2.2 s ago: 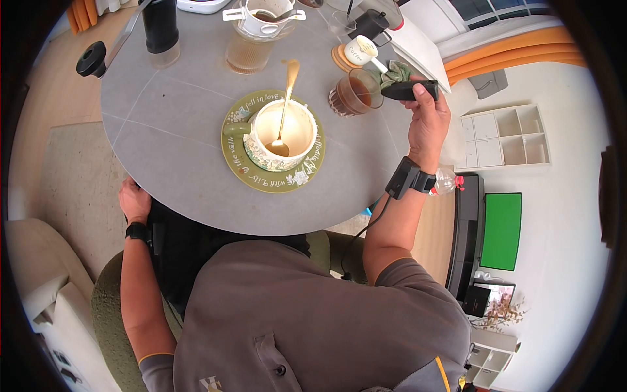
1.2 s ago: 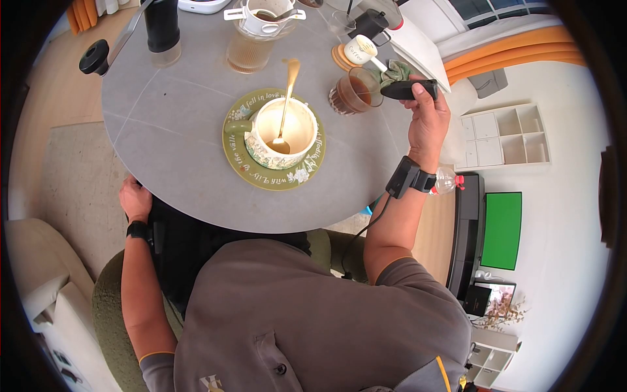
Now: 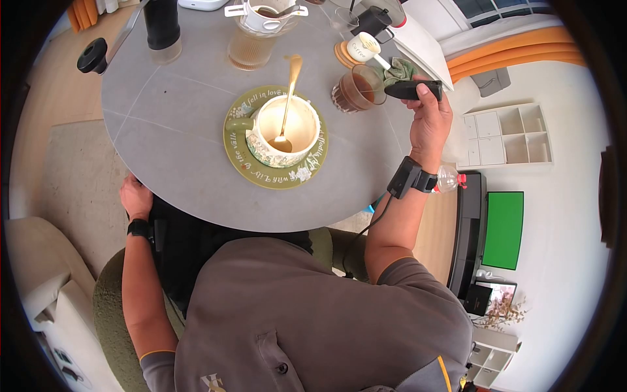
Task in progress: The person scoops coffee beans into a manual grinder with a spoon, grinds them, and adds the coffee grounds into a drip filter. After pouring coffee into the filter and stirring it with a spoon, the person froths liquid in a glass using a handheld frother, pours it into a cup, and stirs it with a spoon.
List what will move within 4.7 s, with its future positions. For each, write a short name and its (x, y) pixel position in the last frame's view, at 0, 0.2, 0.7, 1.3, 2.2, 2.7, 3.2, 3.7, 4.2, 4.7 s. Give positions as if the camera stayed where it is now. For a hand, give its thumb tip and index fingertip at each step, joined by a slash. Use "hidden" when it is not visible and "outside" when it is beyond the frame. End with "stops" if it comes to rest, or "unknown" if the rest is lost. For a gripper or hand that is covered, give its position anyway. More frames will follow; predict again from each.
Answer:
black handheld milk frother: (408, 90) (408, 90) (407, 89) (413, 90) (412, 89) (425, 94) (431, 99) (438, 113) (439, 125) (437, 126)
left hand: (146, 176)/(140, 175) (146, 176)/(140, 175) (147, 175)/(140, 175) (147, 175)/(141, 175) (148, 174)/(141, 175) (144, 175)/(137, 177) (144, 183)/(138, 182) (149, 201)/(147, 199) (151, 203)/(151, 202) (157, 194)/(157, 192)
right hand: (421, 85)/(417, 77) (420, 86)/(416, 78) (420, 85)/(417, 76) (425, 86)/(422, 78) (424, 84)/(422, 77) (432, 88)/(428, 85) (432, 96)/(427, 90) (445, 108)/(441, 103) (453, 126)/(452, 123) (450, 128)/(449, 126)

